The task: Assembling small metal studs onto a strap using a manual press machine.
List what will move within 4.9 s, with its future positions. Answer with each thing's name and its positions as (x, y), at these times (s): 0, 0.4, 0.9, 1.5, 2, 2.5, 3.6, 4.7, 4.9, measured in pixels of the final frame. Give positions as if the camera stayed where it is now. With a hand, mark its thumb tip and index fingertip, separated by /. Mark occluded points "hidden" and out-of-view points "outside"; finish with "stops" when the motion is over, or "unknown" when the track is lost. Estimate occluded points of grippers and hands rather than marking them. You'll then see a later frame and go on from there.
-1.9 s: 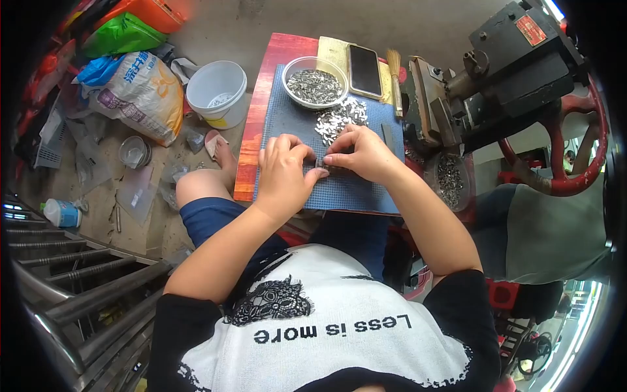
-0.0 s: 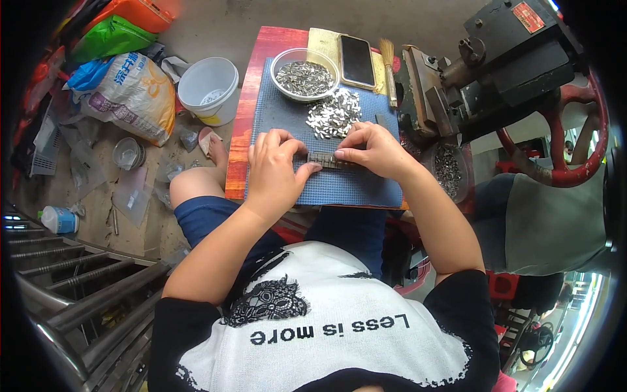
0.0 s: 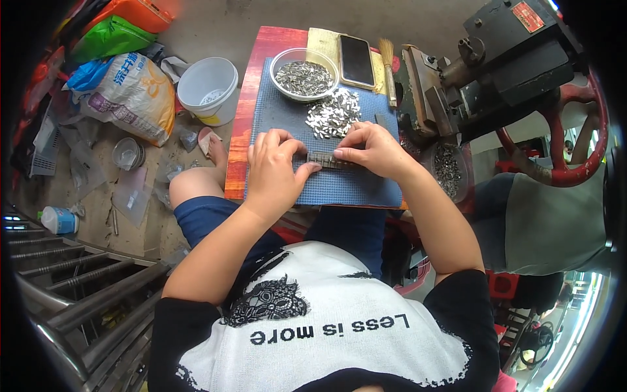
slotted dark metal jig bar: (328, 160) (330, 161) (335, 161) (336, 162) (337, 162) (323, 159) (337, 162) (406, 126) (440, 113)
flat gray metal cover strip: (380, 122) (380, 122) (380, 122) (380, 122) (380, 122) (380, 122) (366, 145) (414, 120) (446, 108)
left hand: (315, 168)/(302, 156) (314, 167)/(301, 155) (314, 167)/(301, 155) (313, 168)/(301, 155) (314, 169)/(303, 155) (315, 168)/(303, 155) (305, 158)/(300, 152) (378, 150)/(372, 98) (435, 144)/(423, 73)
right hand: (334, 160)/(338, 155) (343, 160)/(349, 156) (357, 162)/(359, 157) (363, 163)/(363, 159) (335, 105)/(339, 105) (329, 159)/(332, 156) (371, 155)/(373, 144) (412, 143)/(419, 132) (452, 117)/(459, 115)

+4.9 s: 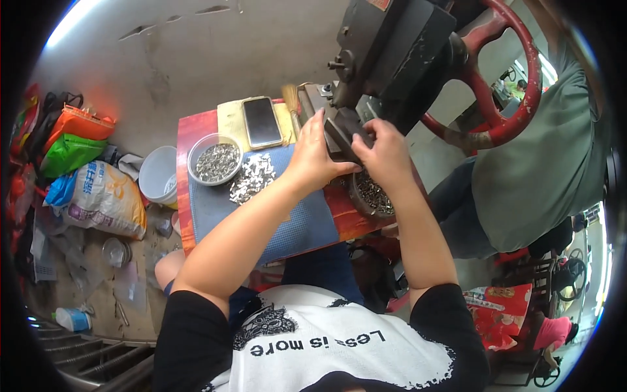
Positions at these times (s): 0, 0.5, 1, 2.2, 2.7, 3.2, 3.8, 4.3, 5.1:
slotted dark metal jig bar: (342, 140) (354, 128) (348, 127) (349, 117) (348, 120) (348, 120) (346, 128) (382, 164) (390, 160)
flat gray metal cover strip: (340, 135) (353, 124) (346, 123) (348, 114) (348, 116) (348, 116) (345, 125) (331, 150) (300, 180)
red press handwheel: (466, 56) (466, 56) (466, 56) (469, 64) (469, 64) (464, 71) stops
left hand: (351, 169)/(316, 109) (357, 163)/(320, 106) (355, 162)/(320, 105) (350, 139)/(315, 80) (358, 166)/(313, 103) (358, 161)/(313, 102) (348, 165)/(310, 108) (372, 203)/(370, 131) (264, 195)/(262, 184)
right hand: (354, 138)/(363, 131) (361, 126)/(365, 124) (354, 129)/(353, 129) (503, 114)/(503, 122) (485, 123)/(487, 126) (446, 134)/(446, 141) (353, 143)/(353, 136) (384, 173)/(381, 170) (388, 165)/(382, 164)

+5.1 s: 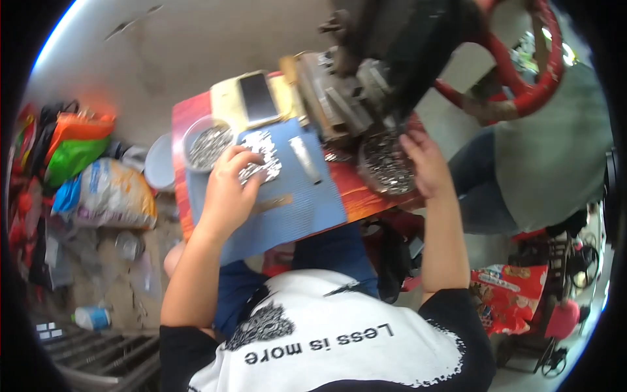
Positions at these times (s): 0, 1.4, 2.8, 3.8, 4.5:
slotted dark metal jig bar: (404, 132) (398, 141) (260, 211) (256, 214) (253, 217)
left hand: (264, 177)/(261, 165) (210, 146)/(206, 145) (255, 213)/(248, 201) (247, 198)/(245, 192) (248, 208)/(244, 204)
right hand: (402, 138)/(395, 136) (406, 152)/(402, 144) (282, 177)/(283, 170) (298, 198)/(296, 191) (296, 205)/(294, 197)

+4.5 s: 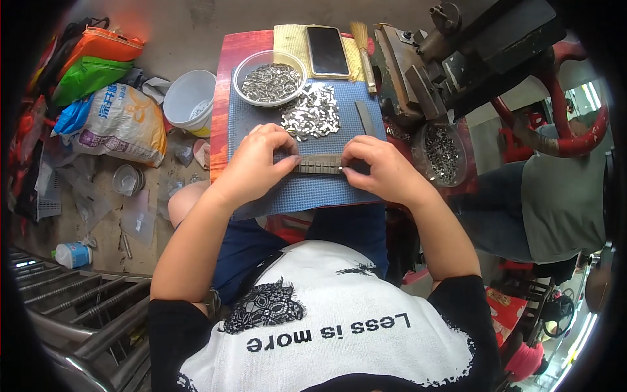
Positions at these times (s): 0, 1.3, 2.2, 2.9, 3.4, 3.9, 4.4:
left hand: (295, 159)/(291, 153) (319, 128)/(317, 121) (298, 169)/(297, 162) (302, 146)/(303, 139) (305, 146)/(303, 141) (308, 165)/(306, 157) (304, 177)/(298, 159)
right hand: (348, 169)/(348, 160) (340, 171)/(341, 162) (341, 135)/(342, 130) (332, 171)/(332, 163) (353, 127)/(354, 121) (341, 142)/(342, 137) (325, 173)/(323, 166)

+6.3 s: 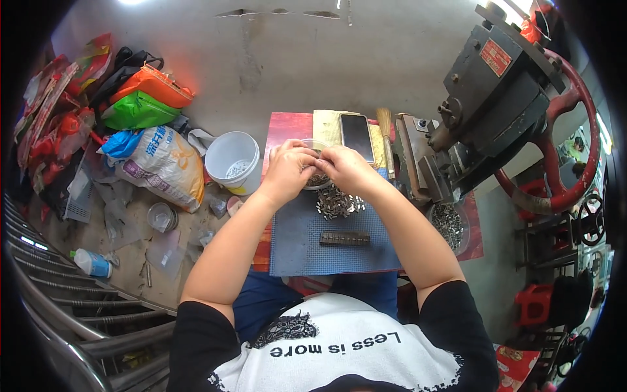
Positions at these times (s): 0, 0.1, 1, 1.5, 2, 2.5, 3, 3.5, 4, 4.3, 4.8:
slotted dark metal jig bar: (345, 238) (345, 238) (345, 238) (345, 238) (326, 231) (331, 234) (335, 234) (340, 235) (343, 236) stops
left hand: (317, 172)/(319, 164) (318, 173)/(320, 165) (315, 163)/(308, 158) (308, 174)/(304, 168) (327, 242)/(318, 231) stops
right hand: (317, 163)/(323, 164) (314, 162)/(319, 162) (313, 150)/(317, 153) (318, 162)/(321, 166) (328, 230)/(333, 224) (334, 233)/(337, 224) (339, 233)/(345, 226) (353, 233)/(358, 228) (367, 233)/(369, 229) (339, 174)/(342, 171) (384, 212)/(391, 208)

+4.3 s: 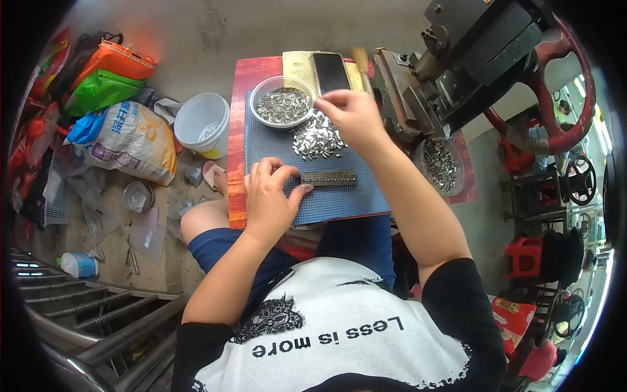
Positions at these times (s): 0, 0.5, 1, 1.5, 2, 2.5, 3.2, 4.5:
slotted dark metal jig bar: (328, 178) (328, 179) (321, 186) (326, 184) (423, 104) (423, 97) stops
flat gray metal cover strip: hidden (367, 138) (321, 178) (326, 179) (424, 99) (423, 94) stops
left hand: (307, 188)/(295, 178) (305, 185)/(294, 175) (302, 180)/(298, 175) (308, 190)/(300, 178) (419, 138)/(398, 74) (420, 142)/(400, 75) (422, 138)/(397, 66) (424, 135)/(393, 65)
right hand: (314, 110)/(318, 108) (368, 151)/(375, 146) (341, 186)/(337, 172) (341, 192)/(339, 178) (426, 115)/(433, 112) (431, 105)/(430, 111) (539, 134)/(557, 147) (535, 132)/(543, 139)

